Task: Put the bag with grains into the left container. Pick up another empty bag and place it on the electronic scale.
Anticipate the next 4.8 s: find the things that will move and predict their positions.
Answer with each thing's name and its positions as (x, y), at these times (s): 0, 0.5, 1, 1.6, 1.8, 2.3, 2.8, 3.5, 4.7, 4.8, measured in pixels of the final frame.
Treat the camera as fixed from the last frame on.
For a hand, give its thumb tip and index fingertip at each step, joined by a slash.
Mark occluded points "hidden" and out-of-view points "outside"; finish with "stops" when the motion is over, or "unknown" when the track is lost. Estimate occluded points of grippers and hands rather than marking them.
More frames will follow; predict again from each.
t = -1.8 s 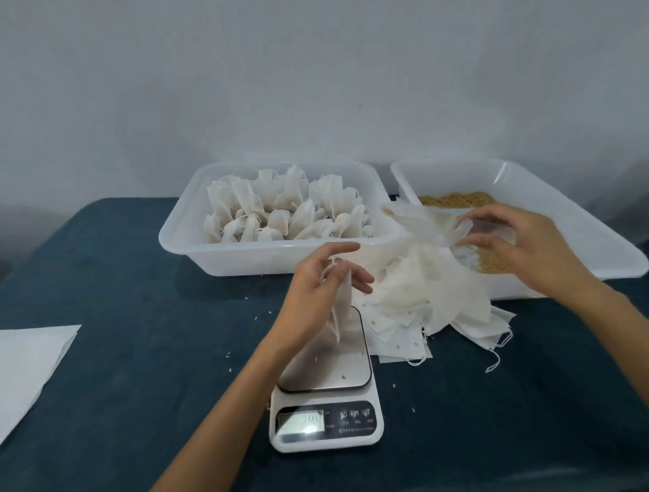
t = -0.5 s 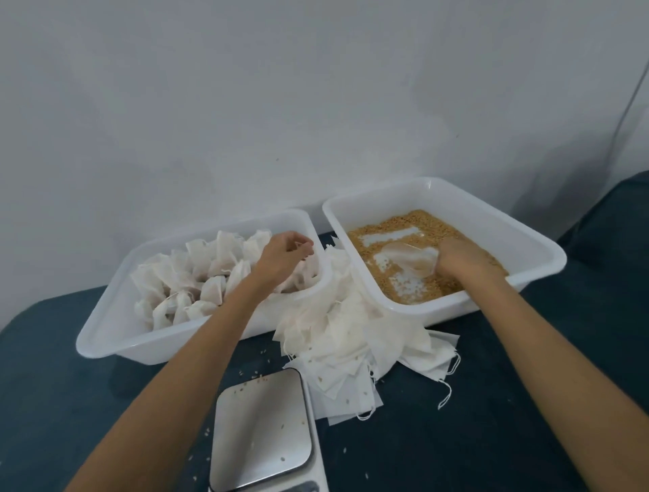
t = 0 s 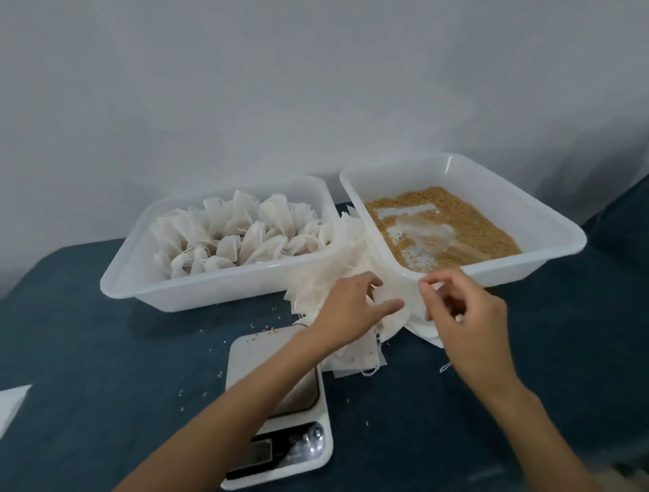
white drawstring bag: (387, 309) (334, 358) (312, 362) (328, 384) (312, 376) (315, 419) (306, 408) (308, 410) (283, 310) (282, 307)
left hand: (400, 300)/(383, 289) (327, 357)/(309, 374) (272, 370)/(252, 357) (314, 410)/(315, 403) (336, 417)/(332, 392) (308, 414)/(310, 400) (290, 403)/(294, 415) (285, 391)/(278, 391) (310, 313)/(299, 282) (307, 309)/(297, 278)
right hand: (421, 285)/(421, 287) (354, 353)/(345, 337) (329, 376)/(327, 369) (346, 398)/(328, 402) (328, 398)/(319, 415) (344, 401)/(341, 397) (326, 415)/(319, 411) (325, 418)/(324, 420) (434, 235)/(447, 213) (441, 247)/(454, 226)

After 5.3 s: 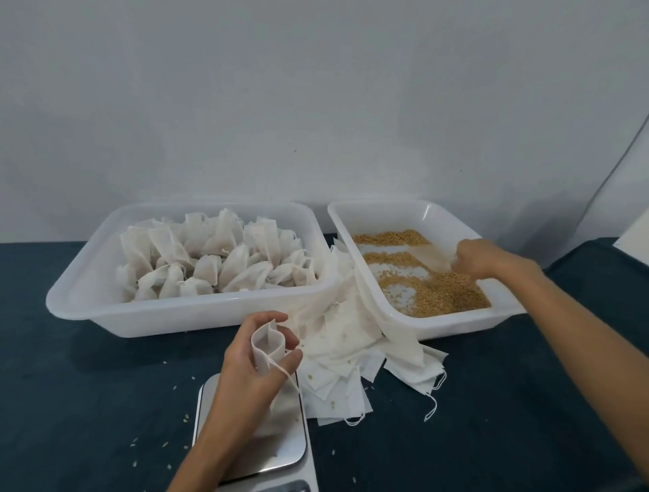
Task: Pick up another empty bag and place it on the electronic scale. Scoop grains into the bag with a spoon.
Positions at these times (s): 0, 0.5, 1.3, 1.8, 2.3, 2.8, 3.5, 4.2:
clear plastic scoop: (436, 259) (475, 281) (440, 258) (402, 255) (335, 322) (314, 325) stops
white drawstring bag: (271, 355) (268, 357) (269, 357) (259, 357) (260, 377) stops
left hand: (299, 357)/(290, 322) (299, 357)/(290, 325) (297, 358)/(288, 327) (293, 355)/(283, 324) (290, 376)/(278, 342) stops
right hand: (459, 262)/(468, 268) (492, 272)/(493, 263) (451, 264)/(463, 268) (425, 267)/(423, 257) (371, 318)/(354, 301) (361, 303)/(334, 288) stops

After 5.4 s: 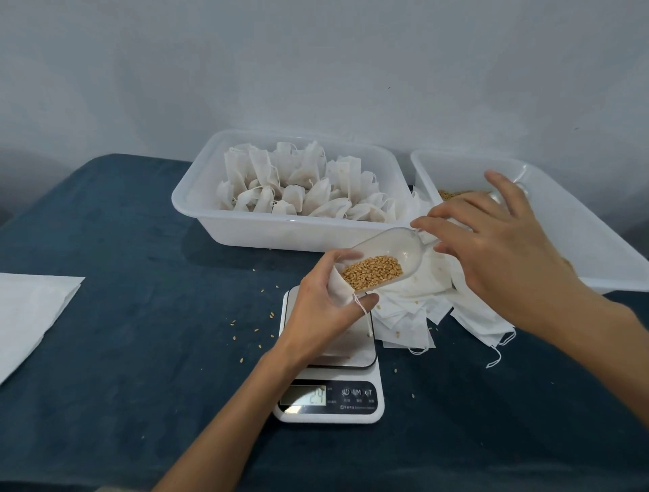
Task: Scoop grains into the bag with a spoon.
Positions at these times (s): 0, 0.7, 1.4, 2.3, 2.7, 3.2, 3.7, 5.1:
clear plastic scoop: (389, 259) (390, 255) (386, 250) (391, 252) (393, 251) (393, 251) (393, 250) (486, 235)
left hand: (373, 295)/(363, 257) (379, 295)/(365, 253) (377, 294)/(358, 249) (379, 301)/(361, 248) (378, 300)/(360, 247) (379, 300)/(362, 248) (378, 300)/(362, 250) (352, 272)/(367, 259)
right hand: (462, 242)/(425, 219) (469, 236)/(430, 214) (470, 231)/(425, 209) (468, 236)/(428, 212) (471, 236)/(429, 212) (474, 236)/(432, 211) (475, 233)/(431, 210) (517, 251)/(519, 252)

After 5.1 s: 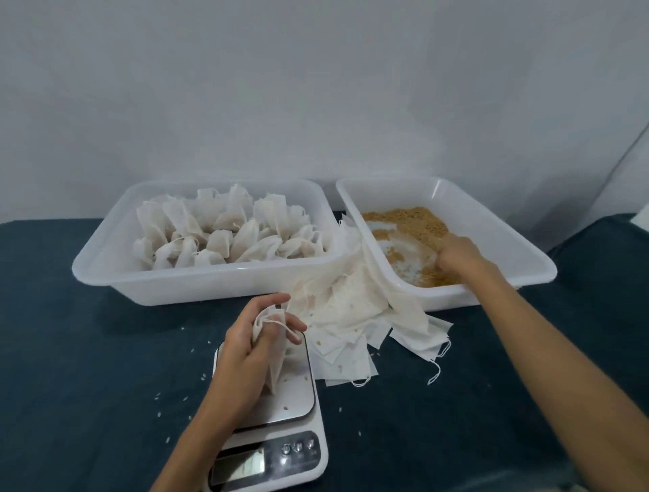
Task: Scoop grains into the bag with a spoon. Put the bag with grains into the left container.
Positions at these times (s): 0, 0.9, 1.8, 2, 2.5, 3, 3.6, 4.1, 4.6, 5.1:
white drawstring bag: (272, 347) (274, 204) (302, 203) stops
white drawstring bag: hidden hidden hidden hidden hidden (329, 299) (328, 273) (330, 290) (318, 301) (308, 324)
left hand: (276, 317)/(291, 300) (272, 187)/(289, 190) (313, 178)/(307, 175) (304, 208)/(304, 211) (328, 308)/(333, 308) (321, 305)/(312, 304) (314, 262)/(323, 245) (310, 278)/(314, 259) (306, 304)/(298, 312) (320, 346)/(310, 355)
right hand: (442, 262)/(444, 262) (342, 286)/(337, 286) (347, 276)/(342, 275) (347, 277)/(342, 276) (342, 286)/(338, 286) (339, 288)/(335, 288) (333, 288)/(335, 287) (348, 275)/(343, 283) (333, 294)/(334, 298) (312, 328)/(311, 330)

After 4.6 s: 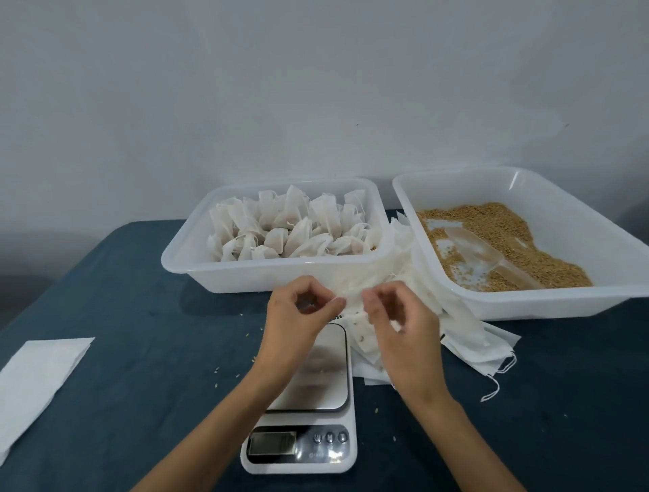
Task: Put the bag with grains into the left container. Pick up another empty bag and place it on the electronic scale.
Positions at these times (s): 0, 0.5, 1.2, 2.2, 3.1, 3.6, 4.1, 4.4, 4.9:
clear plastic scoop: (485, 256) (485, 256) (485, 256) (485, 256) (484, 255) (484, 254) (532, 248) (520, 225) (475, 213)
white drawstring bag: (352, 298) (338, 320) (329, 340) (326, 352) (308, 320) (315, 308) stops
left hand: (343, 301)/(334, 308) (351, 343)/(340, 351) (308, 331)/(308, 319) (295, 341)/(312, 353) (340, 325)/(329, 305) (347, 309)/(338, 284) (338, 309)/(331, 286) stops
right hand: (364, 292)/(366, 297) (339, 324)/(339, 326) (353, 329)/(350, 357) (343, 333)/(371, 375) (347, 205)/(351, 252) (505, 273)/(506, 265) (545, 250)/(555, 243) (524, 229)/(527, 223) (508, 216)/(500, 217)

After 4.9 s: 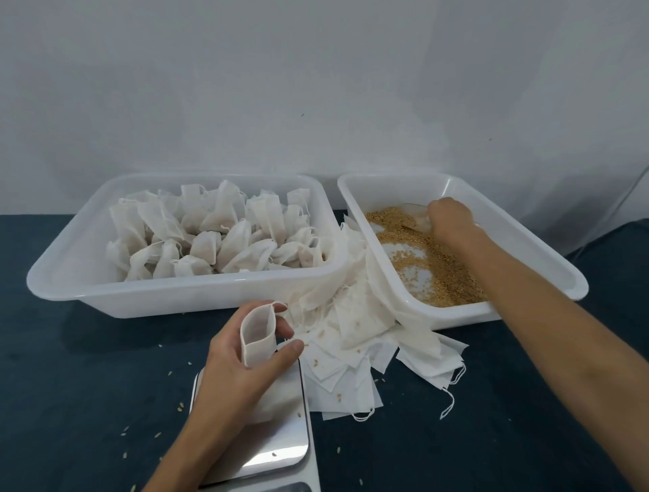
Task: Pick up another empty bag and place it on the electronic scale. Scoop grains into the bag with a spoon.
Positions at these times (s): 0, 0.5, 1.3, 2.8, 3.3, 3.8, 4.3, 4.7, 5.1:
clear plastic scoop: (418, 218) (394, 229) (412, 224) (326, 301) (317, 300) stops
white drawstring bag: (260, 342) (258, 343) (257, 348) (257, 356) (252, 353) stops
left hand: (298, 343)/(287, 307) (298, 346)/(289, 312) (306, 351)/(290, 318) (303, 360)/(287, 325) (297, 356)/(279, 319) stops
right hand: (447, 223)/(440, 223) (412, 236)/(416, 233) (442, 242)/(436, 222) (394, 272)/(343, 261) (379, 274)/(343, 266) stops

